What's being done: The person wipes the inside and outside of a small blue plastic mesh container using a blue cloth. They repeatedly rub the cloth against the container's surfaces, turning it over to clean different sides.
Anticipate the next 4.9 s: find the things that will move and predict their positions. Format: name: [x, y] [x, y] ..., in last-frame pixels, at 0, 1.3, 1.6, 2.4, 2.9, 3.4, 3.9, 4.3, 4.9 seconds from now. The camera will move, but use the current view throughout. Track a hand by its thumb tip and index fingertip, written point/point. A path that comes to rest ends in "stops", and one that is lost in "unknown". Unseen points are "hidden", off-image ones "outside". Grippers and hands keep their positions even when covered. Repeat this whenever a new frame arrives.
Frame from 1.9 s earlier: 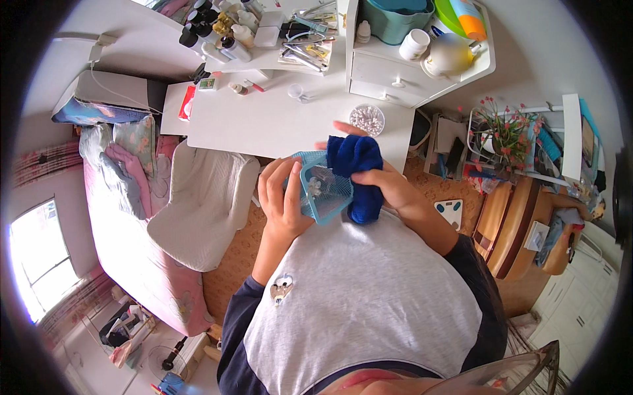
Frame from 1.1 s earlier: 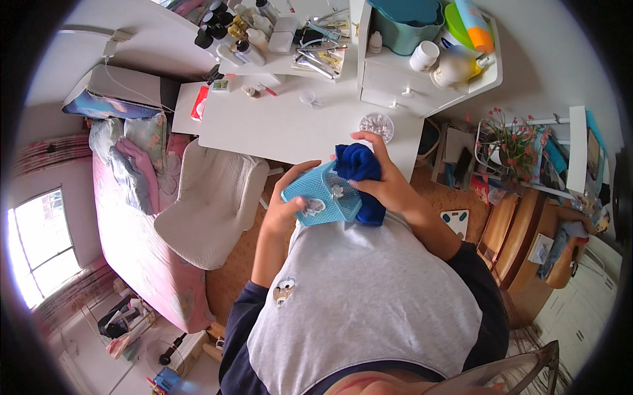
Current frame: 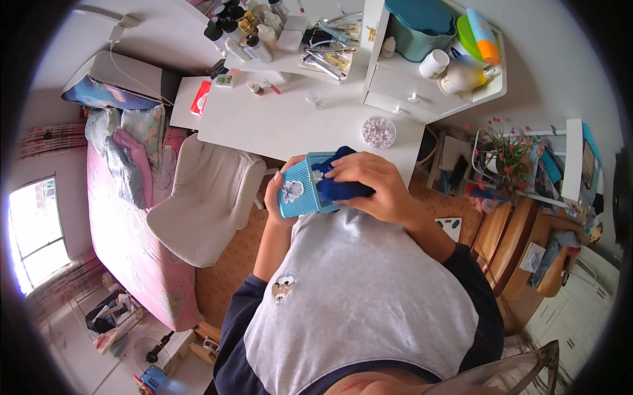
light blue mesh container: [307, 186] [313, 184] [310, 176] [296, 165] [322, 202] [323, 208] [328, 210] [328, 207] [315, 169]
dark blue cloth: [341, 180] [349, 174] [342, 163] [383, 140] [334, 184] [349, 195] [347, 199] [368, 193] [338, 177]
left hand: [275, 173]/[309, 158] [292, 154]/[318, 158] [285, 148]/[316, 149] [299, 203]/[282, 140] [334, 224]/[327, 166] [328, 234]/[327, 180] [331, 233]/[336, 185] [323, 232]/[322, 183] [331, 189]/[323, 148]
right hand: [342, 201]/[341, 180] [350, 200]/[333, 196] [343, 187]/[335, 182] [389, 157]/[384, 125] [351, 222]/[333, 190] [362, 241]/[344, 226] [358, 232]/[353, 225] [372, 209]/[372, 195] [338, 217]/[326, 183]

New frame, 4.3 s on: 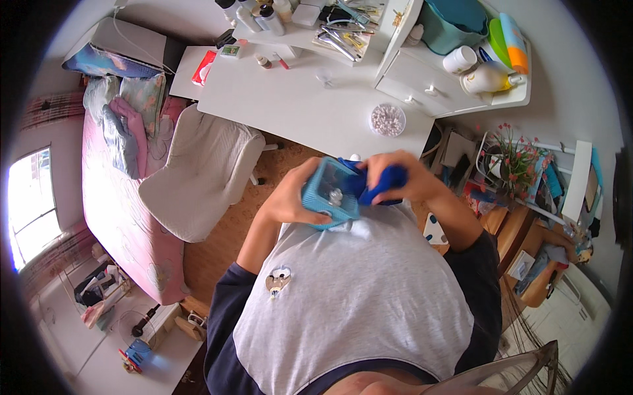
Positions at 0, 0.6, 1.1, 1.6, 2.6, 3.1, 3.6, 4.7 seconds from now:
light blue mesh container: [331, 193] [323, 151] [347, 135] [349, 139] [335, 135] [338, 142] [330, 130] [337, 144]
dark blue cloth: [376, 183] [348, 163] [387, 155] [381, 165] [366, 141] [386, 151] [370, 168] [393, 140]
left hand: [324, 218]/[327, 166] [338, 174]/[333, 129] [348, 157]/[326, 104] [340, 158]/[333, 106] [323, 136]/[316, 93] [319, 148]/[338, 107] [313, 161]/[298, 106] [347, 190]/[301, 111]
right hand: [379, 200]/[380, 186] [343, 206]/[337, 169] [372, 168]/[402, 134] [347, 187]/[388, 114] [342, 173]/[377, 122] [370, 163]/[385, 128] [324, 211]/[336, 179] [357, 183]/[423, 117]

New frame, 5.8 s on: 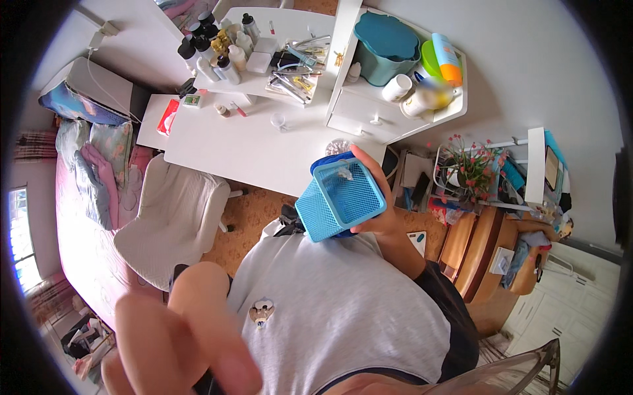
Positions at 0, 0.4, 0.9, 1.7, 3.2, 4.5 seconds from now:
light blue mesh container: [339, 199] [350, 191] [349, 190] [338, 191] [309, 188] [329, 193]
dark blue cloth: [331, 160] [344, 151] [341, 152] [332, 148] [352, 171] [375, 171]
right hand: [350, 235]/[352, 151] [355, 225]/[363, 150] [358, 223]/[364, 149] [355, 220]/[357, 141] [351, 152]/[339, 155] [356, 196]/[364, 159]

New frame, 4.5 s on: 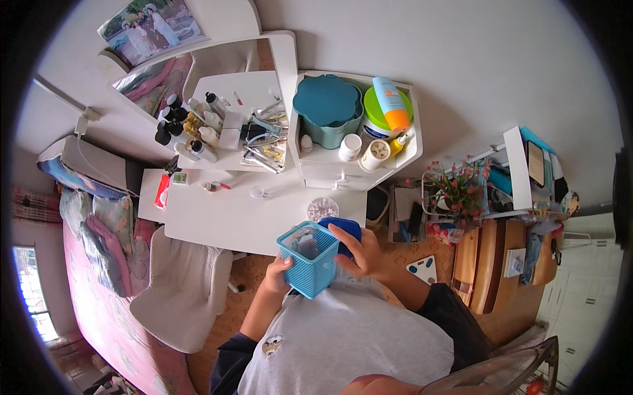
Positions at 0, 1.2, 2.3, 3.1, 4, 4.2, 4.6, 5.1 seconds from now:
light blue mesh container: [309, 259] [293, 247] [306, 240] [285, 241] [275, 245] [295, 252] [297, 253] [272, 270]
dark blue cloth: [343, 234] [326, 227] [337, 221] [316, 248] [309, 258] [332, 240] [352, 232] [299, 242]
left hand: [289, 260]/[307, 234] [266, 238]/[300, 225] [279, 235]/[312, 214] [276, 238]/[284, 218] [261, 246]/[277, 227] [295, 270]/[286, 226] [298, 276]/[287, 231] [279, 291]/[272, 245]
right hand: [331, 259]/[329, 227] [538, 169]/[539, 160] [545, 148]/[542, 140] [318, 268]/[318, 240] [311, 256]/[312, 242] [325, 236]/[325, 221] [348, 251]/[368, 236] [298, 288]/[291, 282]

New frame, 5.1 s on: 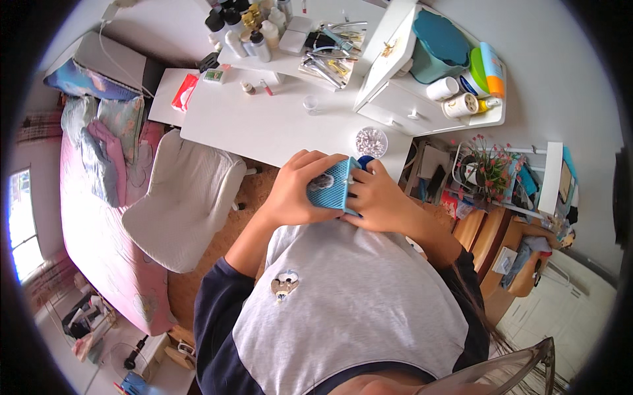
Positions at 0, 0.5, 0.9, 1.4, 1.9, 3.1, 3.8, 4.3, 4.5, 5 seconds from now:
light blue mesh container: [332, 187] [289, 196] [267, 227] [339, 272] [328, 285] [278, 327] [283, 323] stops
dark blue cloth: [364, 164] [321, 196] [323, 184] [339, 246] [330, 253] [279, 315] [279, 284] [281, 285] [281, 284] [280, 297]
left hand: [332, 212]/[342, 158] [300, 222]/[284, 170] [281, 250]/[252, 209] [344, 284]/[328, 249] [329, 297]/[316, 262] [278, 334]/[272, 306] [279, 324]/[278, 305] [282, 329]/[279, 299] [281, 329]/[280, 300] [281, 330]/[280, 305]
right hand: [348, 214]/[343, 205] [325, 216]/[321, 206] [344, 191]/[333, 182] [356, 258]/[345, 257] [352, 257]/[339, 268] [289, 319]/[285, 322] [295, 308]/[292, 305] [298, 306]/[297, 303] [299, 306]/[298, 302] [303, 313]/[300, 313]

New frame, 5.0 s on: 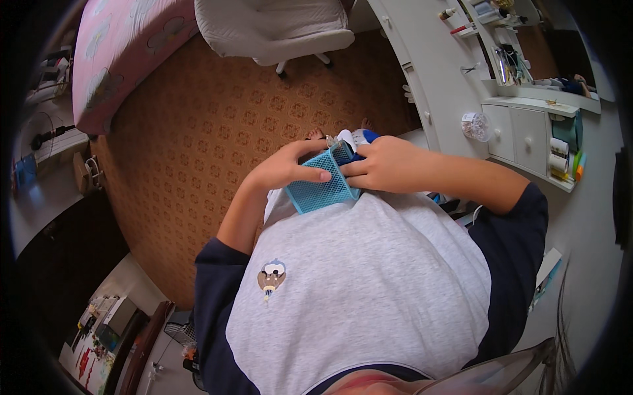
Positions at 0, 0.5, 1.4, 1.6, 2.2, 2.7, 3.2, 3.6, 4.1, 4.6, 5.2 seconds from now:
light blue mesh container: [321, 182] [320, 183] [319, 188] [318, 188] [303, 169] [287, 140] [281, 153] [285, 147] [281, 164] [291, 167] [308, 161]
dark blue cloth: [362, 141] [354, 145] [349, 163] [349, 167] [357, 149] [333, 124] [335, 133] [372, 117] [312, 158] [320, 157] [351, 118]
left hand: [327, 179]/[335, 155] [330, 182]/[338, 149] [332, 182]/[339, 159] [328, 184]/[336, 164] [285, 168]/[309, 137] [275, 152]/[287, 108] [232, 142]/[291, 112] [277, 159]/[278, 116] [301, 174]/[287, 117] [307, 181]/[307, 124] [300, 153]/[301, 120]
right hand: [367, 183]/[359, 181] [361, 187]/[360, 184] [365, 192]/[351, 191] [372, 188]/[352, 190] [379, 155]/[357, 146] [336, 187]/[333, 110] [346, 140]/[337, 120] [384, 112]/[385, 114] [336, 192]/[318, 156] [336, 187]/[331, 181] [362, 124]/[353, 98]

